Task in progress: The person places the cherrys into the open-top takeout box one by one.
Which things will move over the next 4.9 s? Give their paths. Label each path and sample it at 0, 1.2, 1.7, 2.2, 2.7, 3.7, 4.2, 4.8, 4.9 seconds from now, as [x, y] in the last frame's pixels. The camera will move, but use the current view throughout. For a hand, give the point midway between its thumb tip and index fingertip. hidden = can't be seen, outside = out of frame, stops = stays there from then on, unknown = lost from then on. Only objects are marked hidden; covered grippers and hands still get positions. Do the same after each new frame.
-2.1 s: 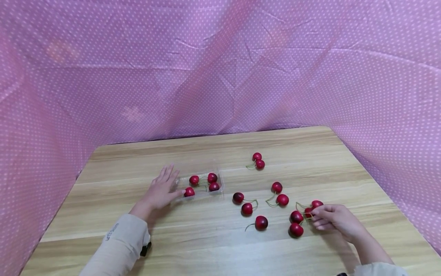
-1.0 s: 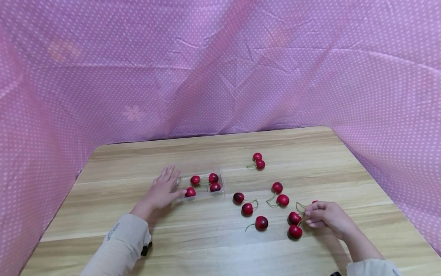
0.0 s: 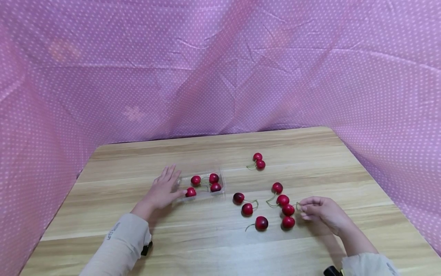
pair of red cherries: [288, 216] [265, 192] [252, 188] [241, 183] [232, 178] [213, 174] [205, 171] [198, 167] [196, 166]
right hand: [298, 207] [276, 184] [264, 179] [252, 174] [244, 170] [223, 166] [215, 164] [207, 159] [205, 158]

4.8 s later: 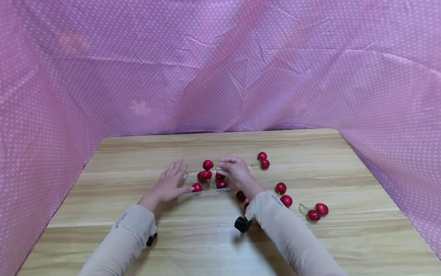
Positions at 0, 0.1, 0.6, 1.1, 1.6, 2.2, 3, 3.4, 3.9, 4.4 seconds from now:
pair of red cherries: [207, 170] [206, 169] [197, 173] [196, 182] [193, 185] [187, 186] stops
right hand: [216, 162] [215, 161] [207, 165] [204, 173] [199, 175] [194, 176] [201, 174] [206, 171] [211, 171] [221, 175]

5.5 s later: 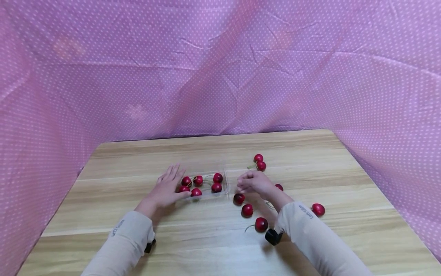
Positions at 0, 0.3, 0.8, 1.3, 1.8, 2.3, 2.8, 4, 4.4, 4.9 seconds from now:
right hand: [235, 181] [238, 183] [244, 187] [248, 191] [250, 193] [247, 199] [248, 202] [246, 191] stops

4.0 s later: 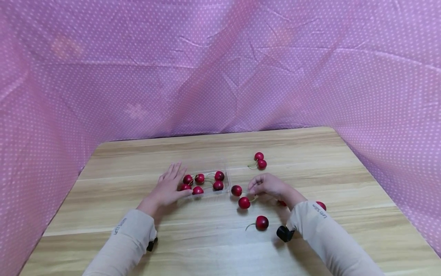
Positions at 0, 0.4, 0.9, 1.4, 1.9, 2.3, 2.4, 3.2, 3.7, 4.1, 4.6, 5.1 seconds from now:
pair of cherries, one darker: [240, 197] [241, 199] [240, 199] [231, 189] [221, 182] [215, 175] [214, 175] [209, 176] [210, 179] [211, 181] stops
right hand: [246, 191] [246, 191] [246, 190] [238, 184] [229, 178] [223, 172] [222, 172] [215, 172] [214, 176] [213, 176] [212, 175] [219, 172]

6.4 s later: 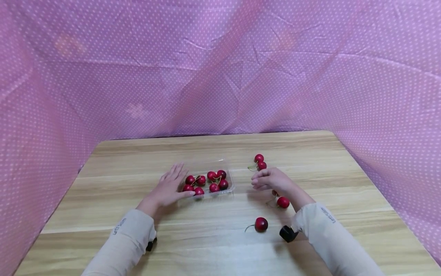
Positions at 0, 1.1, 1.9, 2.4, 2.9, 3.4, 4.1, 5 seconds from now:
pair of red cherries: [280, 197] [280, 197] [280, 197] [285, 198] [285, 194] [286, 194] [280, 187] [264, 176]
right hand: [250, 180] [267, 202] [274, 210] [276, 206] [278, 203] [279, 201] [277, 193] [261, 183]

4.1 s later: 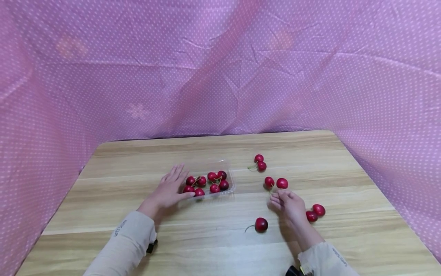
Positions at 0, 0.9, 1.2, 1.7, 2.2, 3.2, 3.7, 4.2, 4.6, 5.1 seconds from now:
pair of red cherries: [276, 183] [259, 173] [252, 172] [241, 171] [231, 168] [216, 173] [209, 176] stops
right hand: [274, 190] [259, 181] [253, 179] [243, 179] [235, 175] [220, 175] [216, 175] [215, 180] [215, 180] [217, 175]

